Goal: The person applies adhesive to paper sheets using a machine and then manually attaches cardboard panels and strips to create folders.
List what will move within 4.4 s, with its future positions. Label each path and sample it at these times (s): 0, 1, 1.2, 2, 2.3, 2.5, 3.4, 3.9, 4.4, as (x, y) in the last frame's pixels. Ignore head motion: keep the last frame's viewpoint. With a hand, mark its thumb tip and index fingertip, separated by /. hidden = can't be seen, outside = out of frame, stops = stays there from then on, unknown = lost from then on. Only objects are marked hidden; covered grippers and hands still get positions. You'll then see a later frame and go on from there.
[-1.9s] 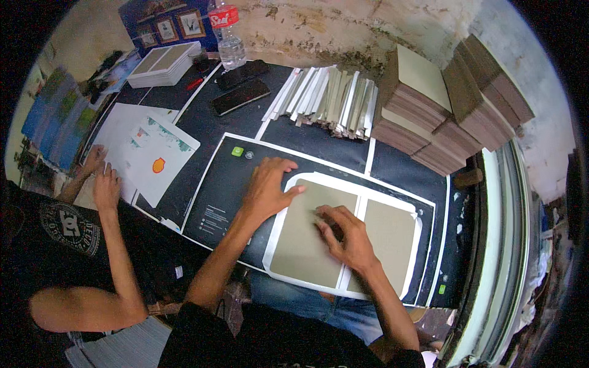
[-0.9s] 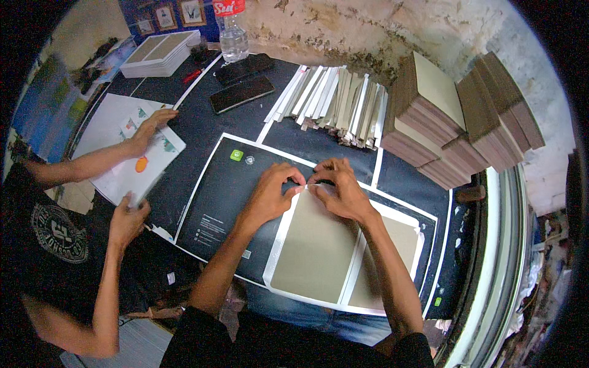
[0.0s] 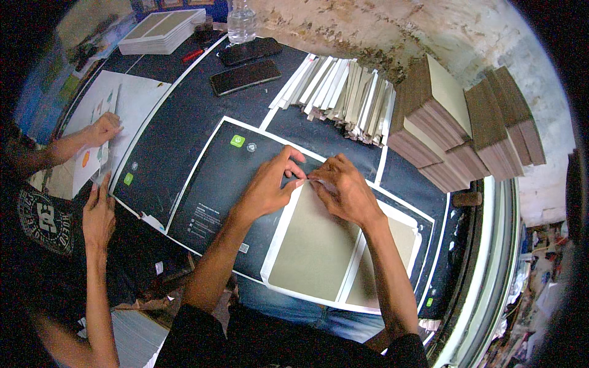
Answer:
left hand: (300, 182)/(302, 159) (298, 179)/(293, 154) (297, 177)/(293, 153) (295, 185)/(290, 147) (292, 185)/(293, 172) (291, 184)/(290, 156) (298, 183)/(284, 144) (286, 199)/(276, 163) (301, 203)/(288, 184)
right hand: (320, 188)/(314, 174) (320, 186)/(314, 177) (320, 190)/(314, 180) (319, 194)/(312, 177) (313, 191)/(308, 179) (312, 190)/(306, 179) (318, 213)/(314, 204) (320, 194)/(314, 174) (319, 191)/(308, 180)

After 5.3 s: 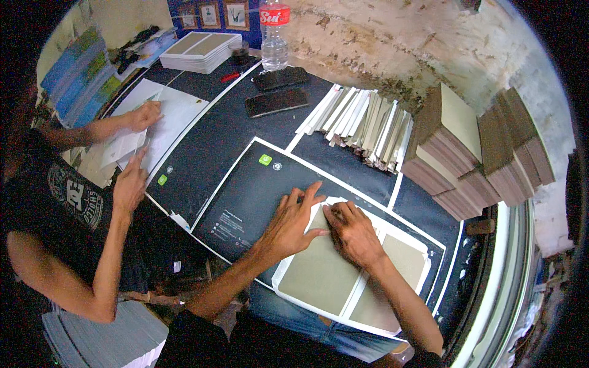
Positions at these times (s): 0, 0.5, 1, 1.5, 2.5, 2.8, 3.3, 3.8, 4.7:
left hand: (322, 233)/(320, 186) (322, 233)/(307, 174) (321, 233)/(311, 174) (323, 232)/(318, 178) (316, 224)/(321, 212) (352, 200)/(353, 189) (414, 274)/(402, 191) (406, 320)/(415, 290) (245, 279)/(253, 292)
right hand: (335, 229)/(328, 207) (333, 224)/(331, 184) (330, 224)/(328, 193) (336, 224)/(337, 199) (344, 208)/(342, 192) (383, 194)/(384, 190) (408, 279)/(404, 246) (389, 285)/(402, 263) (320, 231)/(331, 188)

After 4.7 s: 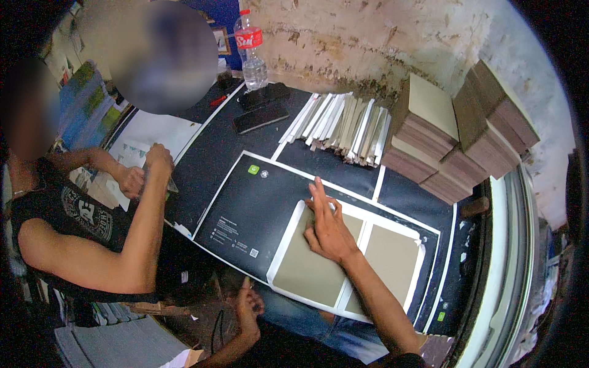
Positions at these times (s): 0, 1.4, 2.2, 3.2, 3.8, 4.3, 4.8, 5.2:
white folder cover with two cardboard panels: (352, 259) (321, 269) (232, 208) (225, 199) stops
left hand: (246, 280)/(254, 293) (255, 282)/(248, 273) (212, 213)/(188, 190) (427, 225)/(426, 223) (408, 209)/(403, 207) (388, 187)/(397, 182) (389, 185)/(405, 189) (390, 185)/(407, 195)
right hand: (310, 228)/(313, 187) (337, 296)/(349, 255) (421, 232)/(420, 227) (442, 225)/(441, 214) (418, 208)/(424, 201) (392, 227)/(413, 212) (400, 277)/(425, 260) (418, 272)/(439, 256)

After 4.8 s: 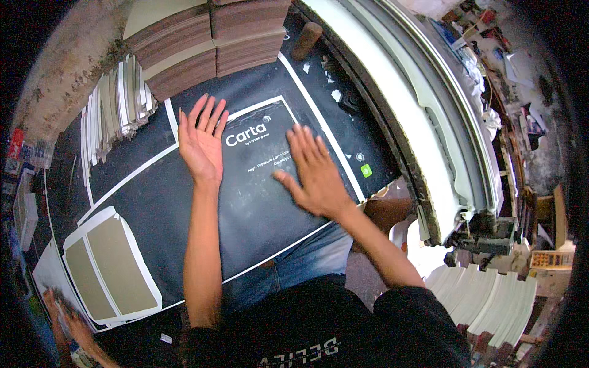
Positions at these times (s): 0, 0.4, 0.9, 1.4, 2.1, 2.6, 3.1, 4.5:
black smartphone: (55, 166) (55, 166) (55, 166) (55, 166) (55, 166) (55, 166) (65, 156) (59, 156)
left hand: (179, 114)/(206, 96) (182, 112)/(213, 99) (211, 107)/(218, 126) (221, 106)/(225, 132) (243, 108)/(230, 128) (50, 142)/(50, 140) (71, 174)/(51, 171) (60, 159)/(49, 170)
right hand: (278, 178)/(292, 137) (295, 155)/(306, 119) (288, 256)/(295, 208) (273, 150)/(275, 146) (266, 126)/(266, 120) (198, 113)/(214, 116) (201, 112)/(218, 121) (200, 114)/(216, 123)

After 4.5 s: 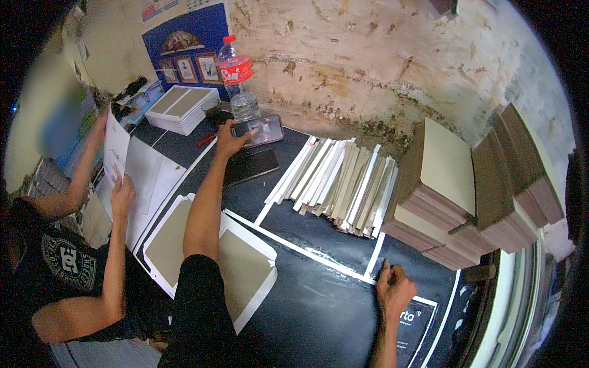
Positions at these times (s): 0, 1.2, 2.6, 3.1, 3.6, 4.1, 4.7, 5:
left hand: (256, 134)/(238, 124) (398, 269)/(398, 262) (400, 270)/(396, 256) (394, 266)/(392, 251) (394, 265)/(393, 250) (393, 260)/(389, 254) unknown
right hand: (389, 263)/(390, 279) (406, 262)/(409, 254) (359, 367)/(392, 352) outside outside outside unknown

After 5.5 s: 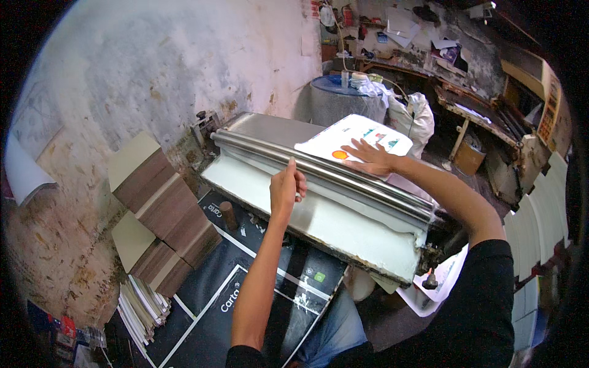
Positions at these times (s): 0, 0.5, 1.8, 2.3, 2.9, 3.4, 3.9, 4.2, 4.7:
white printed sheet with orange logo: (357, 144) (358, 144) (329, 185) (306, 214) (229, 355) (230, 341) (238, 336) stops
left hand: (296, 160)/(302, 179) (313, 203)/(304, 185) (316, 225)/(318, 215) (213, 302)/(184, 310) (189, 362)/(174, 352) outside/(232, 347) outside/(233, 347) (271, 359)/(257, 337) (280, 356)/(269, 332)
right hand: (346, 165)/(344, 146) (344, 165)/(352, 140) (356, 171)/(349, 157) (412, 210)/(409, 192) (250, 283)/(240, 272) (320, 255)/(298, 225) (366, 253)/(348, 218) (347, 312)/(322, 282) (333, 330)/(308, 309)

